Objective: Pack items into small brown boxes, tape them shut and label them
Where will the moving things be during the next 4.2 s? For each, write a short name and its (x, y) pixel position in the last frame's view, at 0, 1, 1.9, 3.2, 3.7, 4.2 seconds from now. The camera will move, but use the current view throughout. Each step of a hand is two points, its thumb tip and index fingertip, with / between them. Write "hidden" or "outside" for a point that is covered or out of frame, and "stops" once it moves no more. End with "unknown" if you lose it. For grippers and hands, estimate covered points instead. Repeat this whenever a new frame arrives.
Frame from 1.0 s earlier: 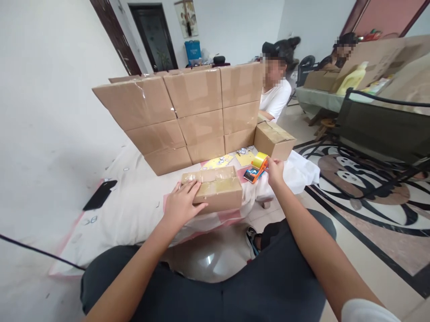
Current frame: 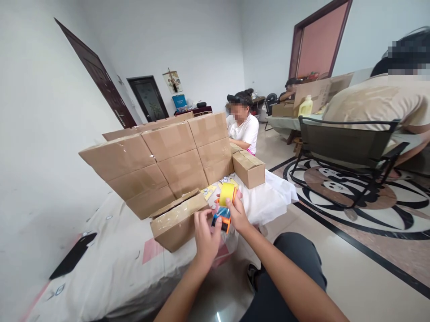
orange and blue tape dispenser: (225, 207) (233, 207) (228, 212) (230, 212) (225, 214) (224, 219)
left hand: (218, 221)/(213, 215) (229, 232)/(232, 244) (221, 232)/(225, 245) (222, 234)/(227, 243) (218, 238)/(225, 246) (222, 239)/(223, 246)

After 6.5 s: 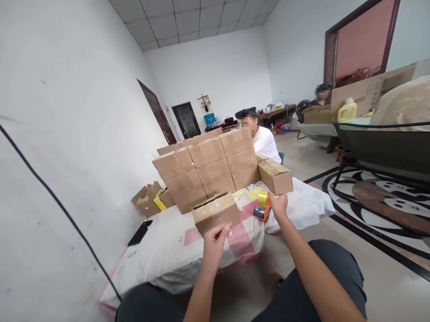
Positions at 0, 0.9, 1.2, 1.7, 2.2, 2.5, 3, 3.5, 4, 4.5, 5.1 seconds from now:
piece of clear tape: (228, 231) (255, 189) (234, 194) (211, 198) (211, 207) (215, 204) hidden hidden hidden hidden hidden
left hand: (228, 224)/(232, 235) (223, 222)/(225, 222) (213, 217)/(210, 205) (211, 220)/(212, 208) (211, 219)/(213, 209) (211, 219)/(214, 210) (212, 218)/(215, 209) (212, 216)/(216, 206) stops
right hand: (267, 188)/(274, 191) (255, 190)/(253, 190) (235, 194)/(234, 194) (211, 199)/(211, 198) (210, 204)/(210, 204) (216, 198)/(219, 192) (254, 181)/(252, 181) (250, 188)/(249, 187) (248, 179)/(252, 184) (248, 183)/(253, 185) (253, 185)/(249, 182)

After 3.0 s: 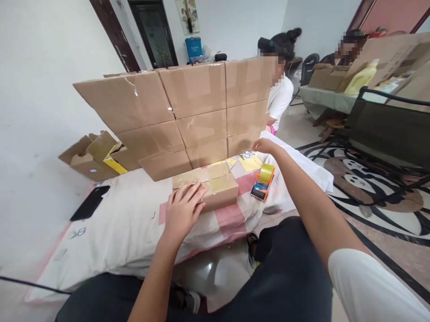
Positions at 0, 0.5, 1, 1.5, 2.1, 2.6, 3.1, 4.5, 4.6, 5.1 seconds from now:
small brown cardboard box: (207, 188) (204, 188) (203, 187) (201, 187) stops
small white label: hidden hidden (247, 147) (250, 148) (249, 147) (249, 151) (251, 149) (244, 148) (236, 166) (234, 177)
left hand: (202, 201)/(207, 189) (202, 197)/(208, 183) (202, 197)/(208, 182) (202, 197)/(208, 182) (202, 197)/(208, 181) (203, 196)/(209, 181) (203, 196)/(209, 180) (197, 198)/(201, 181) (197, 198)/(201, 181) (201, 200)/(206, 182)
right hand: (256, 151)/(253, 150) (246, 157)/(244, 155) (247, 147)/(251, 153) (247, 152)/(252, 154) (252, 155)/(246, 150) (248, 151)/(250, 156) (249, 146)/(249, 151) (245, 145)/(244, 154) (235, 160)/(238, 167) (233, 177)/(239, 180)

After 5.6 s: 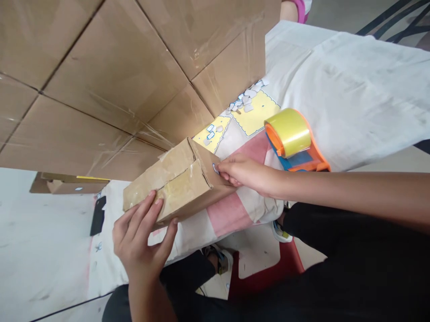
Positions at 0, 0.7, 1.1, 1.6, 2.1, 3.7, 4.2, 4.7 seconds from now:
small brown cardboard box: (176, 182) (175, 183) (176, 183) (175, 183) (175, 182) (182, 184) (187, 154) (408, 65)
right hand: (214, 168)/(227, 176) (217, 167)/(218, 168) (219, 164)/(219, 166) (223, 165)/(217, 167) (219, 170)/(214, 174) (224, 204)/(207, 172) (331, 321)/(364, 229) outside

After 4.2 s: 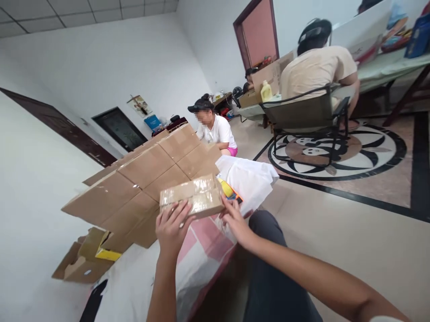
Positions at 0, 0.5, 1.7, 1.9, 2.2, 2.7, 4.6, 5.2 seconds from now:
small brown cardboard box: (191, 199) (251, 170) (228, 159) stops
small brown cardboard box: (81, 259) (81, 259) (81, 259) (73, 261) (70, 262) (64, 269) hidden (177, 228)
yellow product carton: (108, 255) (108, 255) (108, 255) (100, 243) (99, 242) (98, 246) (186, 243) (171, 183)
left hand: (193, 215)/(193, 204) (238, 171)/(244, 164) (86, 268)/(54, 286) (94, 260)/(77, 261) (87, 264)/(84, 263) (91, 271)/(92, 268) unknown
right hand: (225, 218)/(221, 195) (254, 186)/(261, 172) (105, 276)/(103, 270) (96, 259)/(96, 251) (91, 262)/(94, 260) (98, 266)/(97, 262) (192, 240)/(183, 233) (173, 202)/(170, 181)

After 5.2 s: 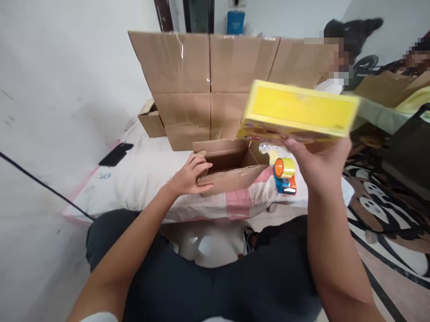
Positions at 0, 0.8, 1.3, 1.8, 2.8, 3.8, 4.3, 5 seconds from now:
small brown cardboard box: (230, 166) (227, 171) (232, 183) (226, 181) (234, 170) (231, 166) (228, 164) (230, 168)
yellow product carton: (299, 114) (221, 175) (223, 177) (218, 179) (251, 173) (251, 173) (251, 173) hidden
left hand: (211, 186)/(213, 167) (203, 190)/(206, 175) (202, 186)/(209, 183) (198, 184)/(206, 179) (208, 174)/(213, 163) (209, 164)/(207, 150) (205, 159)/(199, 140) (205, 161)/(214, 156)
right hand: (285, 143)/(304, 108) (232, 178)/(227, 169) (235, 187)/(236, 175) (233, 184)/(231, 171) (269, 167)/(261, 152) (260, 160)/(255, 152) (253, 159)/(260, 136) (261, 160)/(262, 146)

